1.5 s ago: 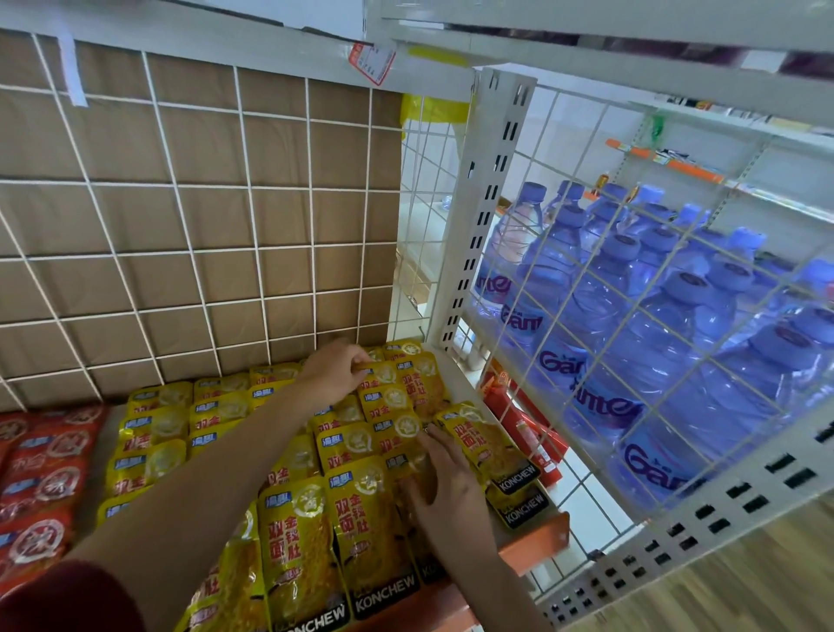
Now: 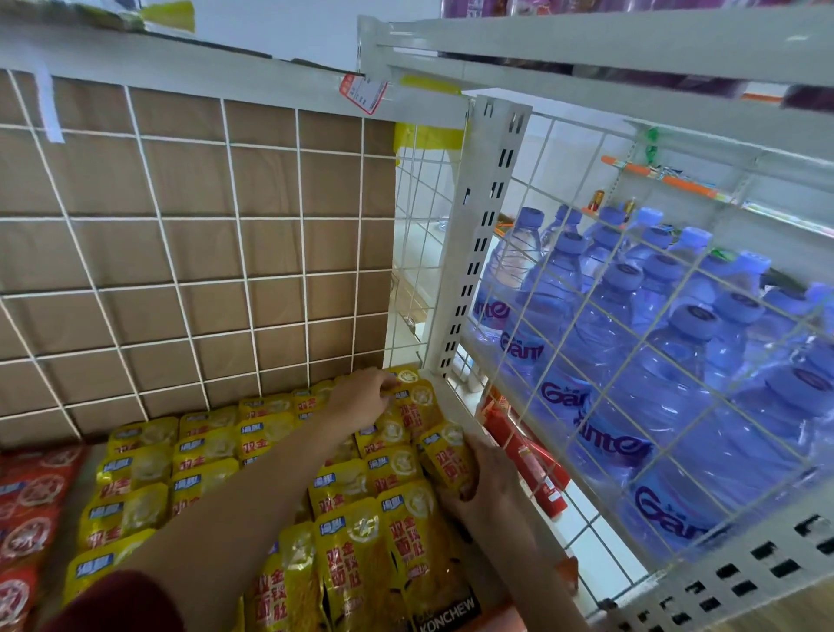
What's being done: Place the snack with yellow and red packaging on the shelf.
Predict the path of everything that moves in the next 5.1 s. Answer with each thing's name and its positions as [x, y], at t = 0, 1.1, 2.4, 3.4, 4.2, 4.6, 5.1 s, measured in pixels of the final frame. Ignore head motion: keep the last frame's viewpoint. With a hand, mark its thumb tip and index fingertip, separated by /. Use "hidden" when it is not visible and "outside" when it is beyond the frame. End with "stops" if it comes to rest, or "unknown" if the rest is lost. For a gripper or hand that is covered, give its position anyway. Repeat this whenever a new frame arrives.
yellow and red Konchew snack packet: [450, 461] [434, 433] [485, 473] [475, 481] [466, 511] [464, 516] [467, 520]
yellow and red Konchew snack packet: hidden hidden [455, 500] [441, 475] [444, 458] stops
left hand: [393, 390]/[399, 377] [404, 388]/[408, 384] [437, 459]/[427, 442] [431, 444]/[427, 437] [429, 448]/[432, 433] [443, 493]/[443, 441] [444, 512]/[434, 437]
right hand: [432, 485]/[461, 437] [418, 451]/[452, 411] [457, 486]/[494, 443] [451, 505]/[483, 455] [454, 513]/[474, 471] [476, 500]/[477, 475] [456, 494]/[472, 461]

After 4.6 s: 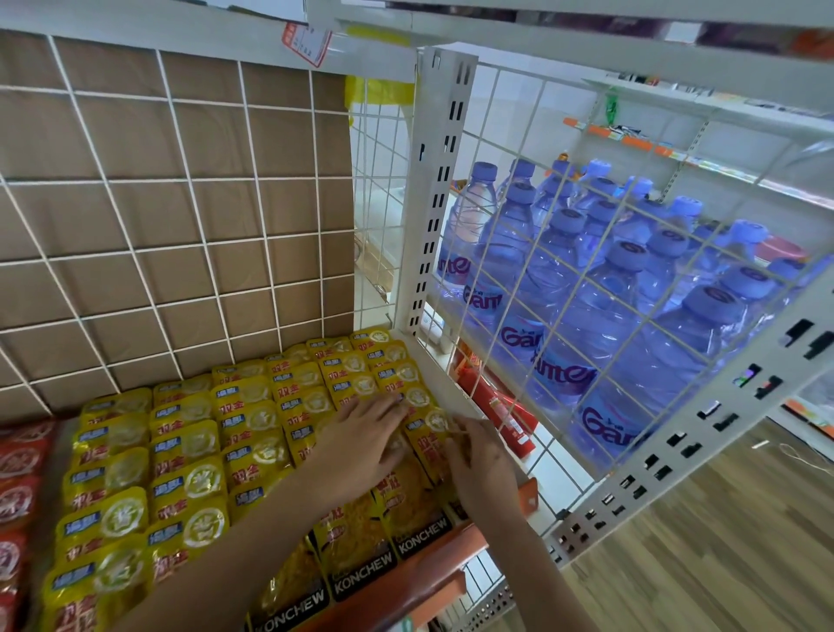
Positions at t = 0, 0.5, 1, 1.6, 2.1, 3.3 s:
left hand: [414, 434]/[413, 389] [415, 447]/[405, 387] [419, 408]/[392, 369] [399, 398]/[390, 367] [395, 419]/[390, 386] [373, 376]/[369, 352]
right hand: [445, 438]/[447, 417] [428, 436]/[442, 407] [411, 401]/[407, 362] [408, 403]/[408, 359] [415, 393]/[414, 356] [406, 368]/[400, 354]

